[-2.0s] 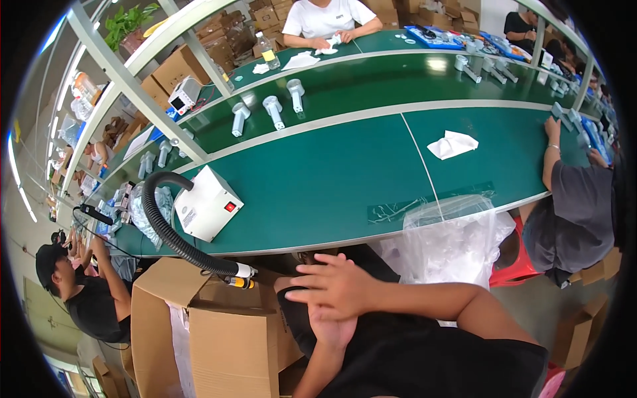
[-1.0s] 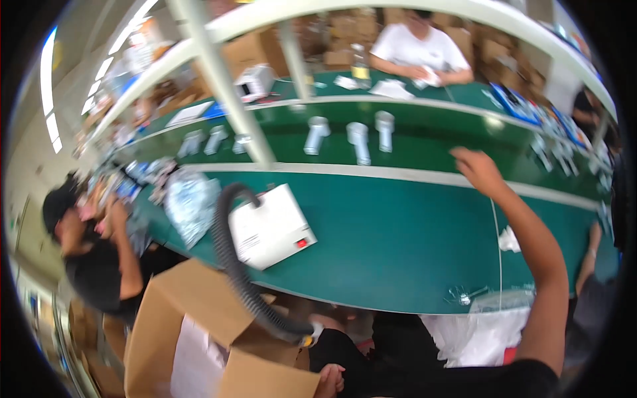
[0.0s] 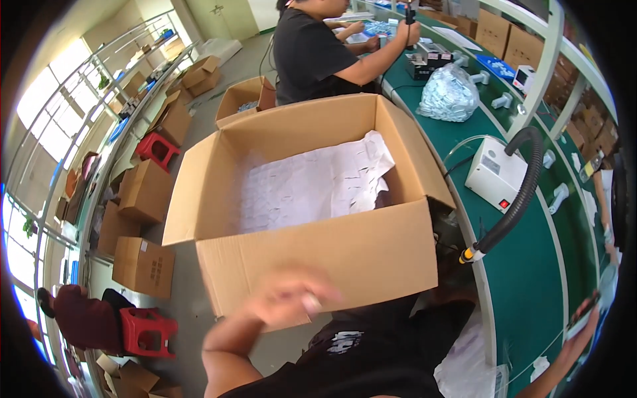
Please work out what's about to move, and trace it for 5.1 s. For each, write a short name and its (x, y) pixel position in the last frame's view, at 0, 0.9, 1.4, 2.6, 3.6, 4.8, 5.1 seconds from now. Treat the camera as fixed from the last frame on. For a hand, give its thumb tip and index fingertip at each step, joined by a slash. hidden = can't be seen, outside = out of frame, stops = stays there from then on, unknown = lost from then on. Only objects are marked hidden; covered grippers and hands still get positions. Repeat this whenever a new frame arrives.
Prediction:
light blue handheld fan: (595, 298) (511, 325) (464, 307) (478, 263) (501, 311) (413, 343) (402, 338)
clear plastic cover: hidden (263, 158) (432, 277) (447, 260) (448, 293) hidden hidden
left hand: (314, 302)/(333, 298) (267, 187)/(262, 161) (435, 288)/(437, 273) (452, 270)/(456, 251) (450, 265)/(461, 278) (433, 307)/(433, 326) (423, 308)/(425, 329)
right hand: (594, 308)/(594, 293) (504, 335)/(504, 319) (452, 309)/(459, 299) (463, 271)/(469, 264) (484, 315)/(494, 297) (417, 355)/(417, 356) (403, 347)/(414, 352)

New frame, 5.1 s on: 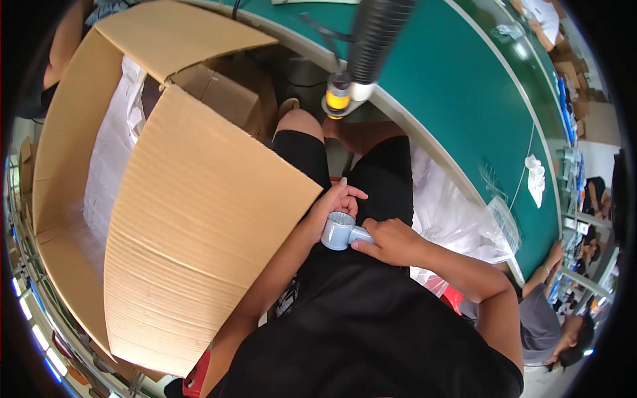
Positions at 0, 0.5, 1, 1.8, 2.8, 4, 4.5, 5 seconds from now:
light blue handheld fan: (345, 233) (350, 227) (365, 249) (349, 240) (566, 106) hidden (583, 86) (583, 86)
light blue handheld fan: hidden hidden hidden hidden hidden (526, 24) (571, 102) (534, 155)
left hand: (342, 180)/(365, 199) (333, 184)/(359, 204) (314, 179)/(353, 180) (337, 186)/(362, 208) (303, 181)/(328, 187) (295, 302)/(303, 269) (73, 193)/(68, 191) (197, 337)/(174, 339)
right hand: (355, 245)/(373, 235) (350, 236)/(371, 228) (399, 243)/(382, 234) (364, 260)/(374, 241) (531, 112)/(529, 107) (530, 29)/(519, 22) (575, 117)/(564, 98) (518, 167)/(521, 145)

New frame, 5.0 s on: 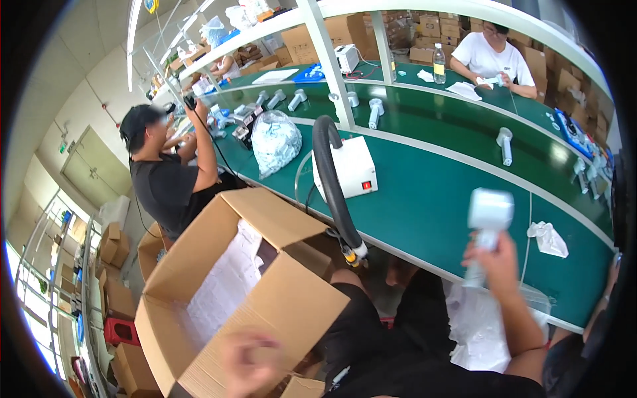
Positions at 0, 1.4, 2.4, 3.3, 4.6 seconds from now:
light blue handheld fan: (487, 231) (398, 250) (414, 258) (380, 327) (389, 336)
clear plastic cover: (256, 355) (369, 267) (383, 317) (376, 339) hidden
left hand: (272, 351)/(261, 345) (374, 253)/(372, 251) (365, 281)/(398, 283) (348, 302)/(377, 297) (374, 310)/(390, 315)
right hand: (473, 248)/(476, 231) (388, 261)/(394, 247) (409, 275)/(402, 257) (380, 356)/(379, 334) (386, 338)/(401, 334)

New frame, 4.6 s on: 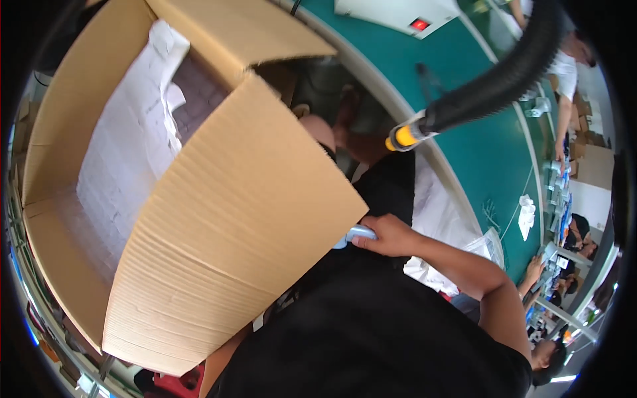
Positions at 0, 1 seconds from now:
light blue handheld fan: (353, 236) (346, 247)
left hand: (339, 193)/(354, 203) (325, 201)/(356, 220)
right hand: (354, 242)/(366, 234) (363, 266)/(369, 251)

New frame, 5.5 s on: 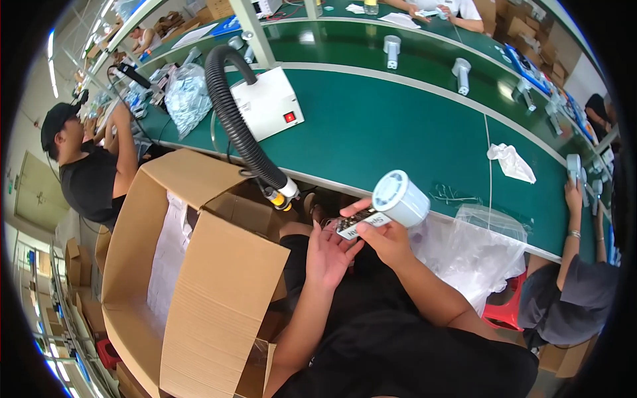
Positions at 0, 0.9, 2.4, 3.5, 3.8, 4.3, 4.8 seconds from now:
light blue handheld fan: (388, 207) (363, 262) (351, 279) (333, 278) (428, 85) (446, 62) (446, 62)
light blue handheld fan: hidden hidden hidden (515, 69) (515, 69) (492, 55) (474, 46)
left hand: (316, 221)/(339, 220) (343, 250)/(352, 240) (320, 258)/(354, 267) (299, 257)/(328, 262) (304, 260)/(324, 260) (305, 260)/(323, 257) (308, 320)/(310, 315)
right hand: (358, 228)/(356, 206) (366, 266)/(369, 270) (382, 265)/(365, 260) (349, 286)/(355, 277) (435, 102)/(432, 100) (462, 59)/(472, 73) (472, 38)/(470, 33)

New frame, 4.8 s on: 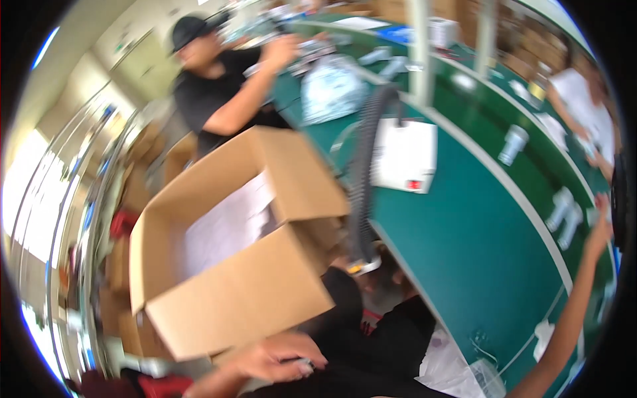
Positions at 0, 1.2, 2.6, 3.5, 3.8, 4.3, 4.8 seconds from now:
light blue handheld fan: (596, 213) (420, 321) (434, 316) (447, 375) (412, 359) (369, 354) (354, 345)
clear plastic cover: hidden (310, 350) (371, 315) (375, 330) hidden hidden hidden
left hand: (310, 368)/(314, 365) (310, 368)/(326, 334) (364, 291)/(377, 292) (377, 301)/(403, 314) (372, 310)/(393, 301) (370, 330)/(381, 341) (365, 324)/(368, 339)
right hand: (599, 205)/(600, 196) (418, 308)/(418, 303) (435, 304)/(429, 286) (393, 336)/(405, 309) (377, 354)/(395, 331) (375, 363)/(379, 361) (352, 355)/(370, 357)

